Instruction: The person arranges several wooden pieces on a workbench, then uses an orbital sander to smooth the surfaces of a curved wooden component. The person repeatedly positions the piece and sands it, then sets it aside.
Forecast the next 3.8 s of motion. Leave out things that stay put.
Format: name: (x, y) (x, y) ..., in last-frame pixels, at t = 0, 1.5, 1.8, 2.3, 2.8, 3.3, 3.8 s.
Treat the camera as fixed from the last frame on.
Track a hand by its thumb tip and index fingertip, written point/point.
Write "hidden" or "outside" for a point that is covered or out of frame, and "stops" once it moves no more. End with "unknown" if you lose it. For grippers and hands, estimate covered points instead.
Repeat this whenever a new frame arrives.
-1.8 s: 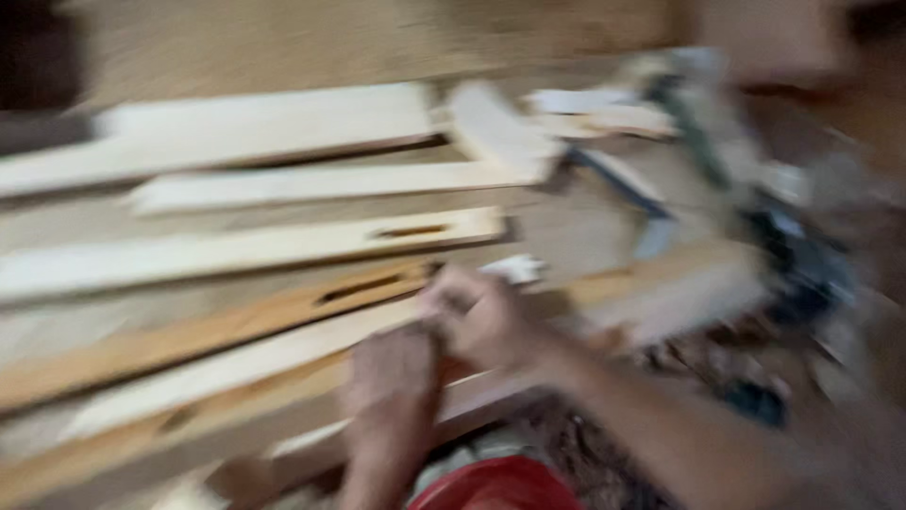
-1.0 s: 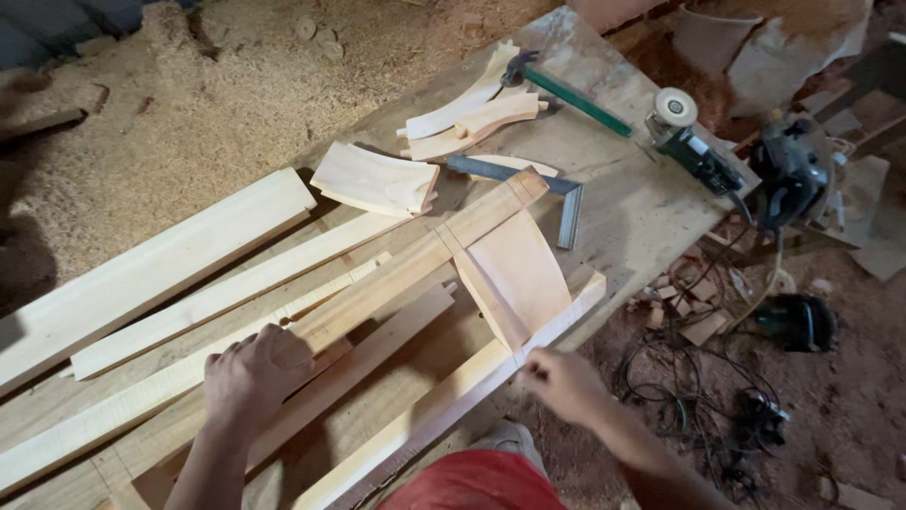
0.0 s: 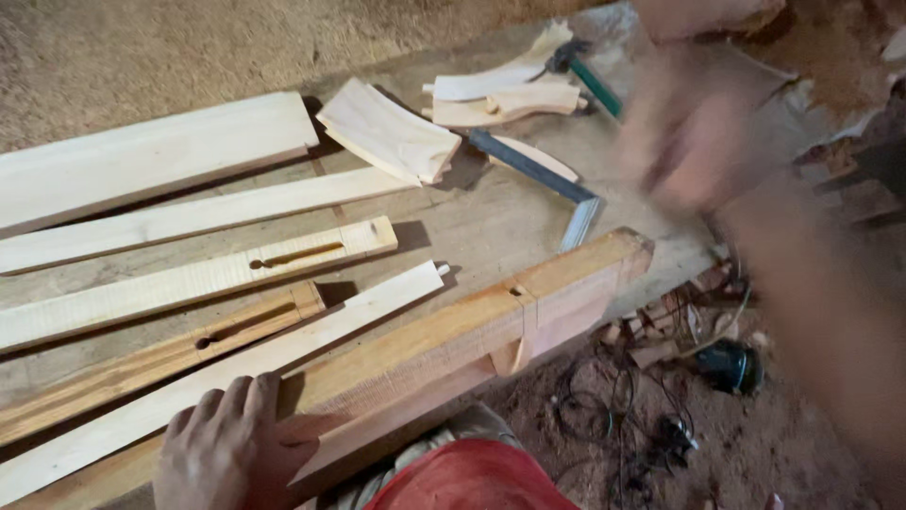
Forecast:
wooden chair frame with two long rails and curved crosspieces: (304, 408) (356, 309) (360, 315) (337, 289) (295, 260) (303, 269) (333, 293)
left hand: (303, 438)/(269, 387) (332, 360)/(296, 303) (334, 363)/(301, 310) (297, 335)/(285, 295) (280, 314)/(244, 255) (293, 321)/(288, 276) (333, 337)/(320, 290)
right hand: (573, 167)/(586, 197) (613, 270)/(590, 262) (612, 270)/(587, 263) (593, 251)/(577, 243) (639, 255)/(622, 252) (631, 307)/(626, 303) (607, 316)/(605, 316)

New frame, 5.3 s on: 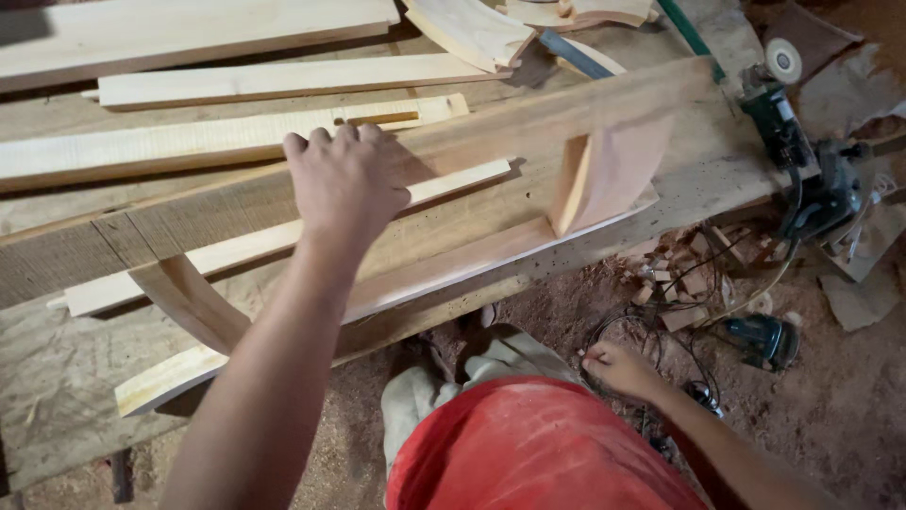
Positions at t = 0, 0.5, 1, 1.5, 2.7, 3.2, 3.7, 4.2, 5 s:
wooden chair frame with two long rails and curved crosspieces: (297, 194) (294, 213) (304, 217) (340, 207) (350, 171) (348, 168) (354, 181) (356, 189) (347, 165)
left hand: (390, 193)/(364, 139) (393, 207)/(374, 169) (415, 237)/(389, 159) (410, 226)/(397, 159) (367, 181)/(362, 143) (365, 174)/(363, 140) (375, 187)/(372, 150) (380, 201)/(369, 150) (368, 196)/(340, 147)
right hand: (586, 363)/(590, 360) (583, 354)/(589, 352) (593, 357)/(592, 355) (576, 367)/(577, 379) (597, 349)/(596, 348) (607, 363)/(610, 367) (591, 357)/(590, 355) (582, 349)/(583, 344) (600, 376)/(603, 379)

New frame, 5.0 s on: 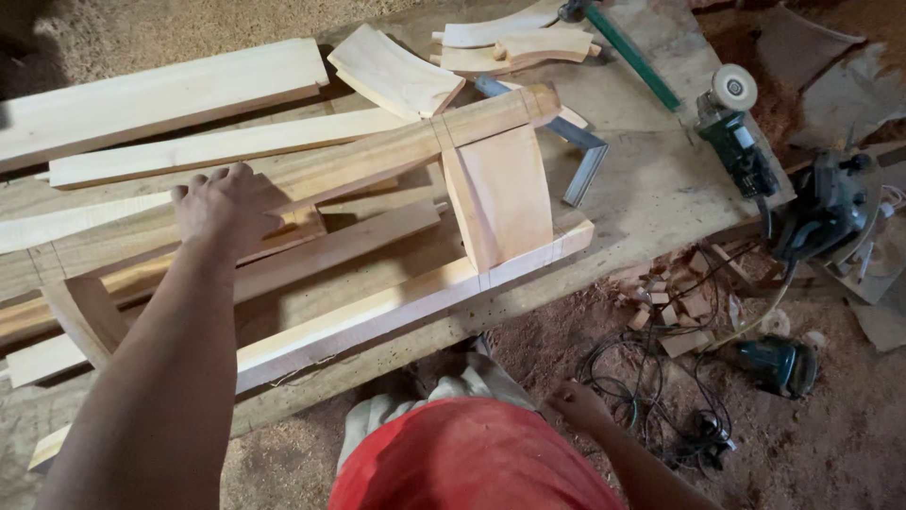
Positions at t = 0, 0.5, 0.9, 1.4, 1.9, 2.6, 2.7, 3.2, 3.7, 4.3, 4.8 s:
wooden chair frame with two long rails and curved crosspieces: (255, 198) (248, 203) (245, 212) (243, 230) (247, 254) (275, 271) (276, 273) (298, 317) (309, 325) (359, 314) (349, 320)
left hand: (278, 227)/(249, 181) (281, 230)/(251, 187) (275, 236)/(250, 196) (273, 232)/(250, 200) (283, 260)/(266, 224) (379, 334)/(352, 283) (387, 335)/(359, 291) (379, 334)/(373, 325) (394, 343)/(382, 334) (402, 348)/(389, 319) (395, 341)/(389, 318)
right hand: (547, 398)/(554, 401) (541, 372)/(544, 367) (531, 377)/(537, 375) (533, 360)/(536, 360) (489, 218)/(506, 154) (483, 215)/(459, 158) (484, 218)/(460, 164) (481, 225)/(466, 177) (499, 232)/(488, 189) (529, 246)/(516, 204) unknown

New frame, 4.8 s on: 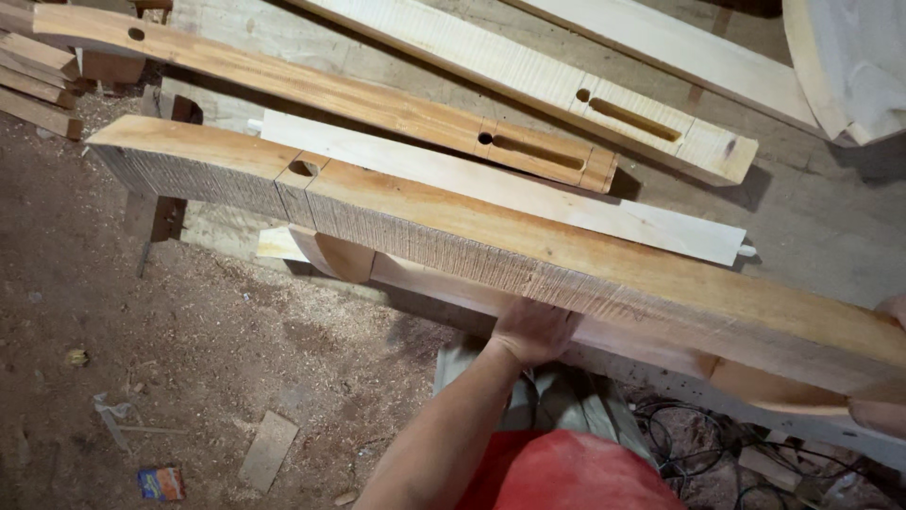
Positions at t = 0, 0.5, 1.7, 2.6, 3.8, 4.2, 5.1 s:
wooden chair frame with two long rails and curved crosspieces: (541, 261) (540, 262) (501, 261) (507, 233) (563, 205) (553, 196) (546, 184)
left hand: (574, 326)/(583, 295) (574, 326)/(578, 302) (580, 316)/(581, 293) (584, 326)/(576, 290) (603, 321)/(600, 274) stops

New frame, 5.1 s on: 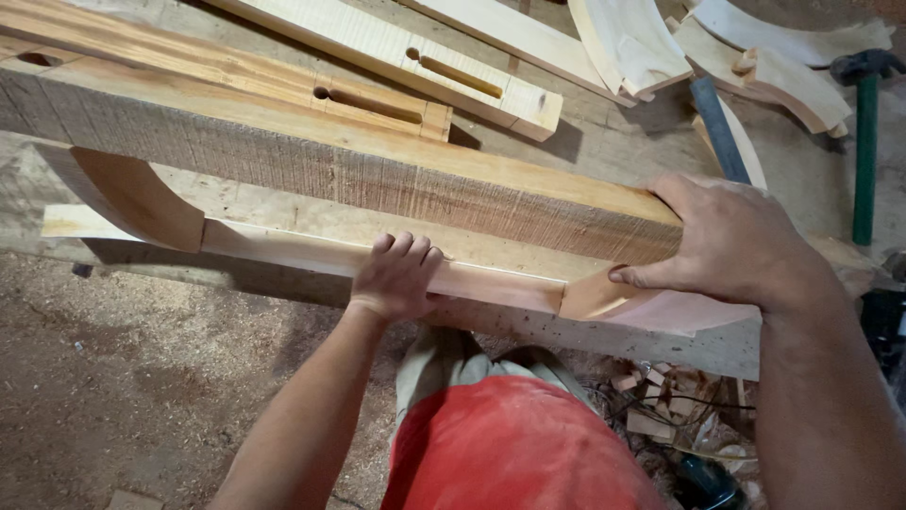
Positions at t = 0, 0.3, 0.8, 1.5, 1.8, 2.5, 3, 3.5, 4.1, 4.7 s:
wooden chair frame with two long rails and curved crosspieces: (347, 160) (347, 159) (342, 154) (347, 146) (348, 147) (345, 142) (354, 145) (353, 149) (369, 272) (372, 459)
left hand: (439, 303)/(430, 260) (446, 302)/(431, 257) (439, 298)/(433, 252) (446, 293)/(430, 246) (446, 290)/(432, 245) (449, 288)/(436, 235) (440, 296)/(427, 246) (440, 298)/(421, 252) (378, 325)/(373, 317) (165, 445)/(193, 437)
right hand: (615, 292)/(651, 197) (619, 288)/(652, 192) (661, 188)/(647, 168) (637, 177)/(645, 163) (637, 175)/(647, 162) (644, 173)/(651, 157) (635, 180)/(647, 160) (596, 247)/(612, 178) (605, 346)/(619, 307) (552, 436)/(553, 407)

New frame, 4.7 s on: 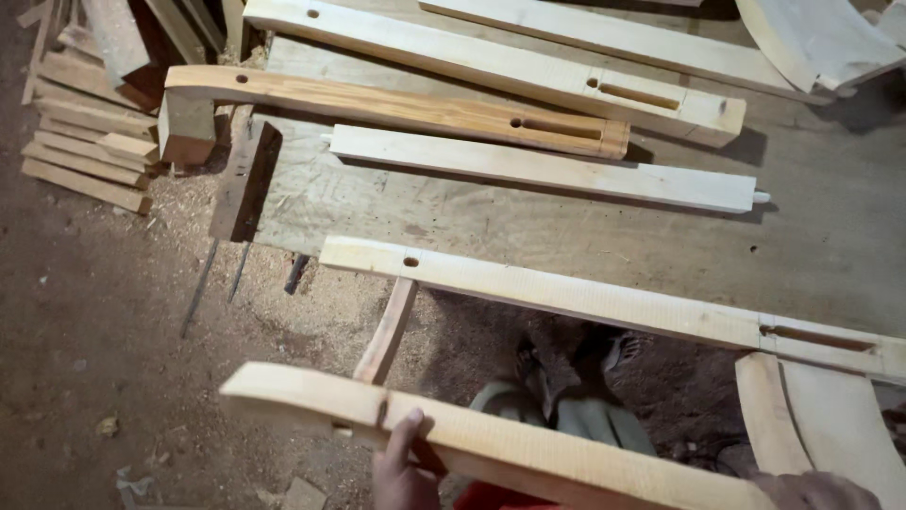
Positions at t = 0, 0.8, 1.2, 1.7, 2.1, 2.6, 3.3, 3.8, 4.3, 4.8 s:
wooden chair frame with two long rails and curved crosspieces: (566, 465) (540, 466) (557, 467) (552, 464) (547, 460) (541, 457) (539, 455) (538, 454) (542, 457) (568, 456)
left hand: (412, 413)/(420, 415) (438, 408)/(444, 409) (427, 401)/(431, 401) (406, 396)/(409, 396) (399, 404)/(403, 402) (398, 404)/(402, 402) (402, 407)/(403, 405) (396, 408)/(401, 406) (403, 411)/(418, 410) (411, 405)/(437, 408)
right hand: (757, 481)/(757, 446) outside/(698, 463) outside/(705, 465) outside/(711, 463) outside/(711, 461) outside/(706, 460) outside/(703, 457) outside/(705, 459) outside/(708, 461) outside/(705, 452)

